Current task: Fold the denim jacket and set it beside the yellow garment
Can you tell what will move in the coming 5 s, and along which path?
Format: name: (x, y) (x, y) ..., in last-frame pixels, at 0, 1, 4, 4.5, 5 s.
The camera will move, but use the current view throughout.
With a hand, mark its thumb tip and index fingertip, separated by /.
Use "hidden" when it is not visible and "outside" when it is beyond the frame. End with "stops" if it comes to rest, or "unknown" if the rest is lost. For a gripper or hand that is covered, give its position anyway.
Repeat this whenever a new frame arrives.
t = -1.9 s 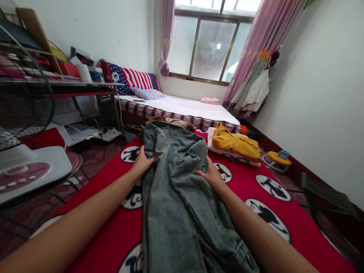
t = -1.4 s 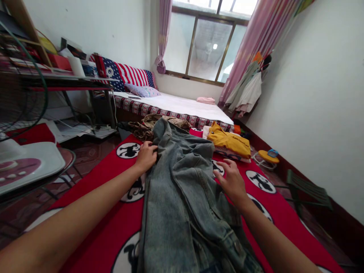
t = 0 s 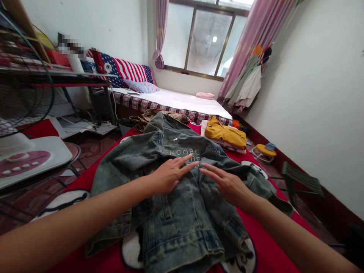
denim jacket: (182, 190) (173, 187) (171, 179) (172, 186) (171, 191)
left hand: (175, 181)/(198, 165) (96, 170)/(105, 170) (134, 100)/(125, 97) (156, 171)/(169, 149) (103, 196)/(108, 181)
right hand: (220, 186)/(199, 173) (253, 193)/(246, 185) (183, 172)/(179, 173) (185, 173)/(181, 170) (172, 153)/(160, 138)

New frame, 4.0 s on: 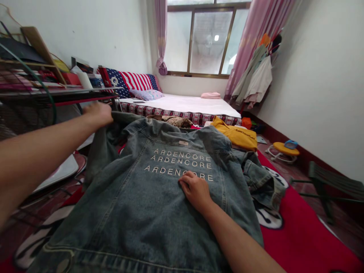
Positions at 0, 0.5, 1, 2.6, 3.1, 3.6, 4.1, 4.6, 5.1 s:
denim jacket: (168, 190) (169, 198) (168, 203) (193, 182) (194, 179) (191, 175) (190, 168) (197, 172) (197, 171)
left hand: (126, 109)/(118, 107) (149, 182)/(162, 158) (91, 212)/(101, 194) (180, 173)/(177, 156) (183, 174)/(182, 163) (184, 175)/(182, 163) (185, 176)/(183, 159) (178, 170)/(173, 155) (179, 172)/(174, 158)
right hand: (181, 181)/(178, 183) (183, 183)/(179, 180) (170, 160)/(157, 145) unknown

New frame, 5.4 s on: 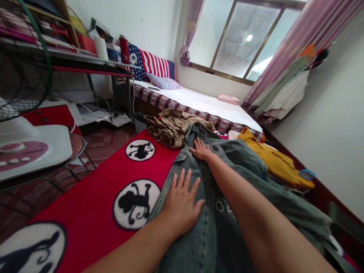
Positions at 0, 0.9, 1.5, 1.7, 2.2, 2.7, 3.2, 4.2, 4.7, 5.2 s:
denim jacket: (222, 203) (225, 226) (222, 233) (228, 253) (225, 227) (219, 216) (221, 224) (231, 224) (228, 213) (228, 213)
left hand: (206, 200)/(200, 179) (201, 200)/(203, 185) (194, 181)/(193, 170) (170, 164)/(174, 163) (189, 202)/(193, 180) (203, 225)/(216, 212) (194, 252)/(198, 227) (214, 170)/(217, 155) (208, 138)/(203, 135) unknown
right hand: (189, 148)/(193, 140) (300, 216)/(306, 216) unknown

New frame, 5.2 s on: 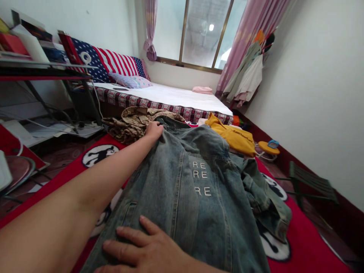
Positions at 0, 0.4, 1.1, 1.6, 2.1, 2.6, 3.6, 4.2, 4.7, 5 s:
denim jacket: (191, 193) (189, 199) (181, 208) (178, 212) (171, 228) (181, 206) (187, 187) (190, 200) (189, 205) (164, 252)
right hand: outside outside (129, 215)/(121, 222) outside/(103, 266) outside (160, 163)/(159, 162) (153, 139)/(154, 136) (245, 166)/(260, 159) (290, 162)/(289, 158) (199, 108)/(192, 67)

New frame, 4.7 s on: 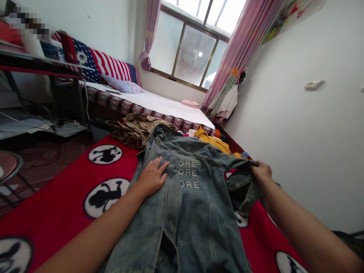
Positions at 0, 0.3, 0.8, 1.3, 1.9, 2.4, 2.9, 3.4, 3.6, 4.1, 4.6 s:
denim jacket: (182, 196) (177, 208) (171, 205) (171, 205) (173, 209) (163, 197) (163, 180) (162, 178) (162, 179) (161, 185) (157, 192)
left hand: (165, 172)/(168, 162) (162, 169)/(166, 155) (169, 174)/(164, 163) (167, 184)/(167, 165) (163, 162)/(166, 158) (155, 141)/(162, 138) (182, 196)/(187, 185) (182, 203)/(192, 193) (182, 201)/(192, 192) (182, 200)/(190, 193) (174, 167)/(177, 153)
right hand: (250, 163)/(250, 161) (201, 124)/(199, 103) (213, 238)/(213, 204) (229, 266)/(225, 242) (247, 252)/(232, 228) outside/(153, 260) (186, 142)/(184, 140) (182, 138)/(183, 136) (181, 142)/(182, 140) (171, 150)/(173, 145) (168, 161)/(165, 151)

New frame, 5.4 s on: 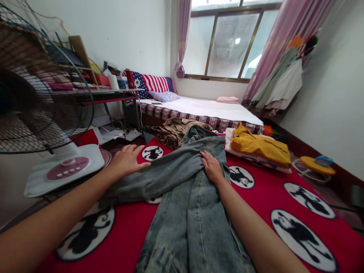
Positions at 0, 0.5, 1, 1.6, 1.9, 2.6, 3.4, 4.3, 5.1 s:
denim jacket: (191, 193) (192, 192) (194, 193) (199, 200) (202, 204) (201, 197) (199, 185) (199, 207) (203, 200)
left hand: (150, 163)/(144, 146) (141, 172)/(142, 171) (191, 149)/(192, 147) (167, 202)/(189, 197) (185, 195)/(201, 202) (208, 167)/(214, 159) (215, 183)/(218, 168) (215, 185)/(216, 173) (214, 192)/(219, 179)
right hand: (203, 159)/(200, 152) (204, 153)/(202, 139) (212, 135)/(212, 131) (213, 186)/(218, 168) (220, 183)/(217, 168) (223, 219)/(207, 197) (215, 146)/(211, 138) (220, 233)/(200, 210) outside/(190, 251)

